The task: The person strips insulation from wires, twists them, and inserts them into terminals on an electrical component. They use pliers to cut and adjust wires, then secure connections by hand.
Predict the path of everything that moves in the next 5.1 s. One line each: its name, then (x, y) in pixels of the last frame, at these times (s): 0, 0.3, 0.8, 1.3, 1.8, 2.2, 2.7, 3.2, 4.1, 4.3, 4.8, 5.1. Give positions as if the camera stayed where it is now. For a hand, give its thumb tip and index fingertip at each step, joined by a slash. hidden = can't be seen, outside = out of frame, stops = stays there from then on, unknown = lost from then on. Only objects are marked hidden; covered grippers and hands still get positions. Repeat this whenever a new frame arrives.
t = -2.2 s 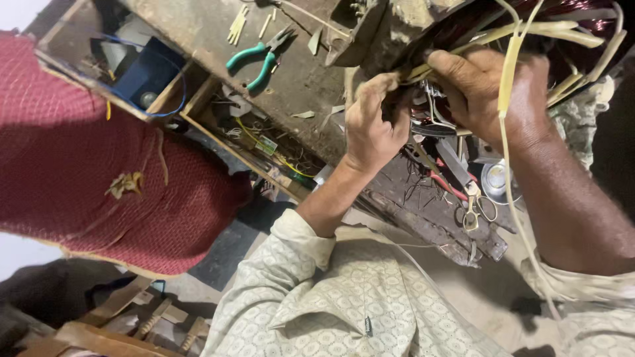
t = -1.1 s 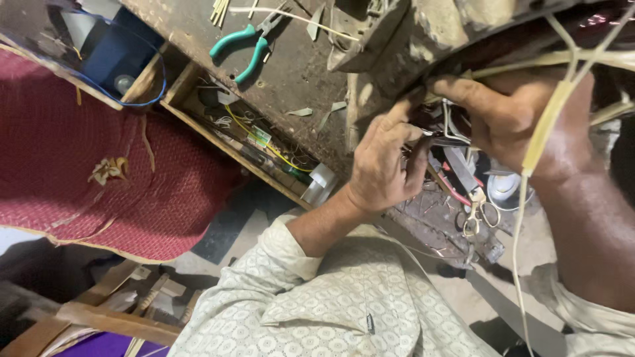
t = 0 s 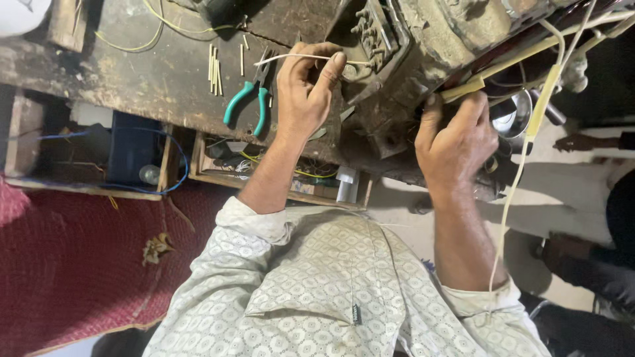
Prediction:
white lead wire with yellow sleeve: (310, 57) (320, 45) (311, 33) stops
white lead wire with yellow sleeve: hidden hidden hidden hidden (435, 145) (449, 172) (444, 177) (422, 178) (422, 156) (425, 144) (411, 131) (410, 127)
left hand: (339, 60)/(332, 54) (348, 46)/(340, 52) (341, 37)/(347, 52) (330, 116)/(326, 106) (450, 247)/(440, 205) (439, 255)/(432, 247) (443, 198)/(435, 195) (406, 160)/(406, 151) (447, 159)/(441, 153) (443, 159)/(440, 152) (429, 147)/(418, 157) (432, 145)/(422, 148)
right hand: (434, 100)/(461, 89) (436, 112)/(473, 98) (442, 121)/(466, 113) (440, 118)/(465, 111) (462, 180)/(461, 172) (449, 243)/(447, 229) (486, 205)/(483, 195) (454, 215)/(452, 207) (450, 191)/(447, 187) (450, 189)/(448, 184) (428, 186)/(430, 183) (430, 181)/(431, 175)

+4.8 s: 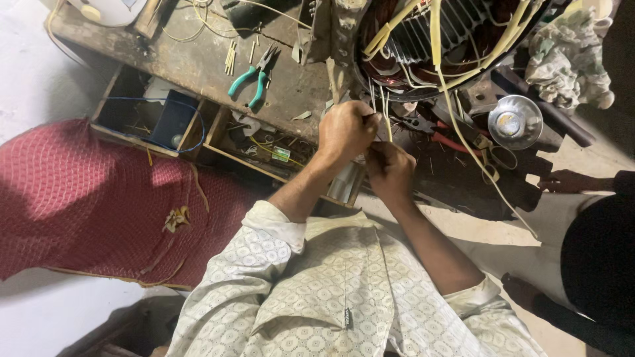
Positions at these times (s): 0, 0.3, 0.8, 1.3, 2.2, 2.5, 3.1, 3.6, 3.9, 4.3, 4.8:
white lead wire with yellow sleeve: (375, 109) (373, 104) (375, 102) (365, 101) (369, 71) (374, 74) (378, 84) (388, 87) (384, 84) (389, 84) (397, 80)
left hand: (378, 115)/(372, 127) (378, 110)/(372, 115) (343, 77)/(343, 79) (297, 6)/outside (302, 4)/outside (306, 25)/outside (308, 43)/outside (306, 51)/outside (308, 51)/outside (323, 51)/outside (317, 48)/outside
right hand: (366, 142)/(368, 139) (369, 138)/(370, 132) (375, 126)/(378, 121) (366, 120)/(364, 112) (383, 85)/(378, 78) (389, 95)/(382, 93) (383, 95)/(384, 94) (399, 89)/(400, 89) (394, 83)/(395, 83) (401, 86)/(402, 85) (406, 89)/(409, 83)

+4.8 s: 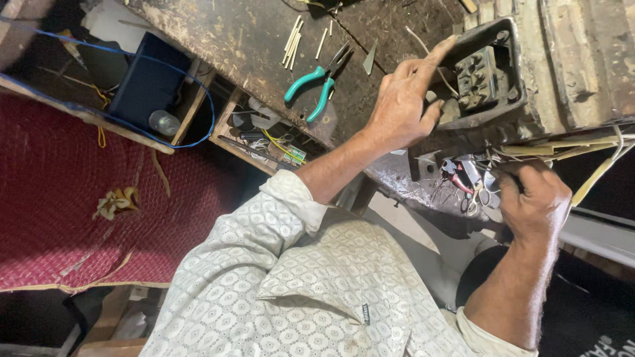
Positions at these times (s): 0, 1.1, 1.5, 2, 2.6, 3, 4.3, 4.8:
white lead wire with yellow sleeve: (493, 162) (487, 162) (488, 158) (471, 164) (477, 154) (471, 160) (477, 151) (467, 164)
left hand: (438, 104)/(447, 37) (466, 117)/(473, 56) (470, 127)/(474, 51) (462, 152)/(474, 65) (478, 158)/(492, 63) (485, 158)/(491, 56) (475, 159)/(496, 61) (455, 151)/(475, 65)
right hand: (502, 176)/(508, 174) (499, 183)/(498, 175) (498, 169)/(501, 158) (474, 180)/(477, 172) (471, 168)/(477, 165) (468, 180)/(472, 178) (475, 163)/(479, 160) (463, 187)/(468, 184)

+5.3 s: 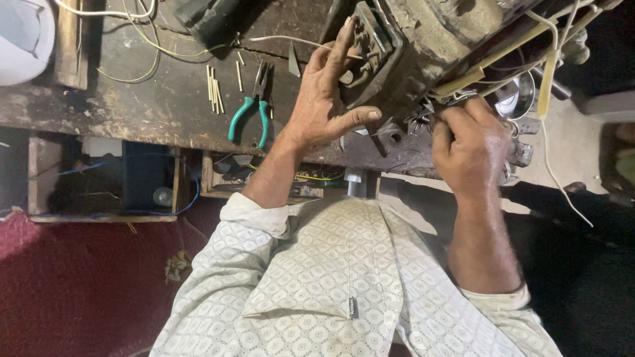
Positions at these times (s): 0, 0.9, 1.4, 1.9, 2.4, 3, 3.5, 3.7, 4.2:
white lead wire with yellow sleeve: (431, 107) (429, 161) (433, 139) (427, 128) (409, 131) (405, 125) (407, 125) (403, 126) (410, 118)
left hand: (380, 123)/(347, 29) (396, 150)/(407, 138) (431, 122)/(410, 122) (436, 140)/(418, 138) (353, 122)/(351, 122) (322, 79)/(317, 64) (330, 30)/(333, 29) (335, 31)/(331, 28) (344, 33)/(344, 28)
right hand: (441, 124)/(440, 118) (445, 180)/(449, 177) (431, 173)/(427, 166) (426, 159)/(422, 152) (414, 154)/(413, 146) (409, 151)/(409, 142) (410, 152)/(410, 146) (409, 154)/(404, 151) (417, 144)/(414, 138)

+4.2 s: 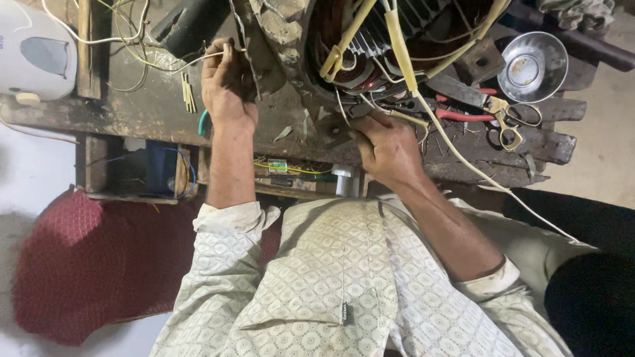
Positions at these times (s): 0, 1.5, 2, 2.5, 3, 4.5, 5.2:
white lead wire with yellow sleeve: (342, 107) (341, 89) (371, 94) (356, 89) (351, 87) (343, 121) (356, 129)
left hand: (221, 28)/(222, 24) (225, 45)/(229, 32) (256, 49)/(250, 26) (264, 66)/(225, 17) (260, 49)/(235, 16) (259, 55)/(236, 31) (251, 60)/(234, 40)
right hand: (353, 134)/(351, 128) (370, 114)/(360, 105) (386, 108)/(384, 105) (369, 95)/(365, 91) (361, 98)/(361, 99) (358, 149)/(363, 148) (378, 131)/(393, 91)

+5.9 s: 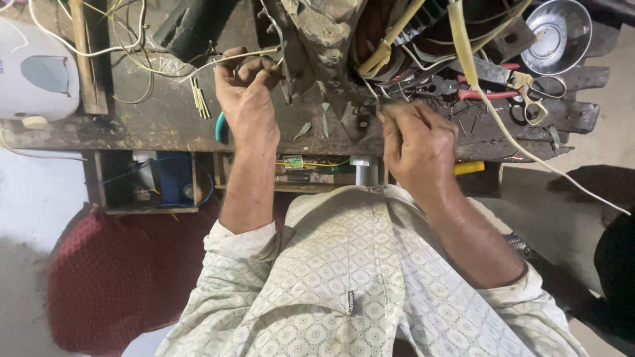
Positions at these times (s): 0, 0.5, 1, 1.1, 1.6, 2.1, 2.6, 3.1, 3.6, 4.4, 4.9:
white lead wire with yellow sleeve: (372, 91) (370, 96) (271, 90) (276, 93) (262, 80) (377, 115) (387, 113) (397, 97) (395, 94) (395, 99) (391, 92)
left hand: (265, 69)/(239, 47) (243, 79)/(217, 60) (255, 131)/(239, 101) (264, 143)/(257, 109) (260, 127)/(255, 130) (372, 129)/(371, 115) (386, 109)/(381, 104) (408, 112)/(402, 111) (409, 96)/(407, 83) (410, 115)/(410, 101) (395, 108)/(397, 94)
right hand: (386, 115)/(387, 110) (375, 112)/(378, 114) (370, 105)/(381, 117) (367, 105)/(382, 111) (431, 101)/(411, 92) (406, 124)/(405, 116) (405, 116)/(418, 106) (419, 95)/(427, 87) (428, 90)/(434, 77) (421, 97)/(431, 83) (437, 83)/(424, 85)

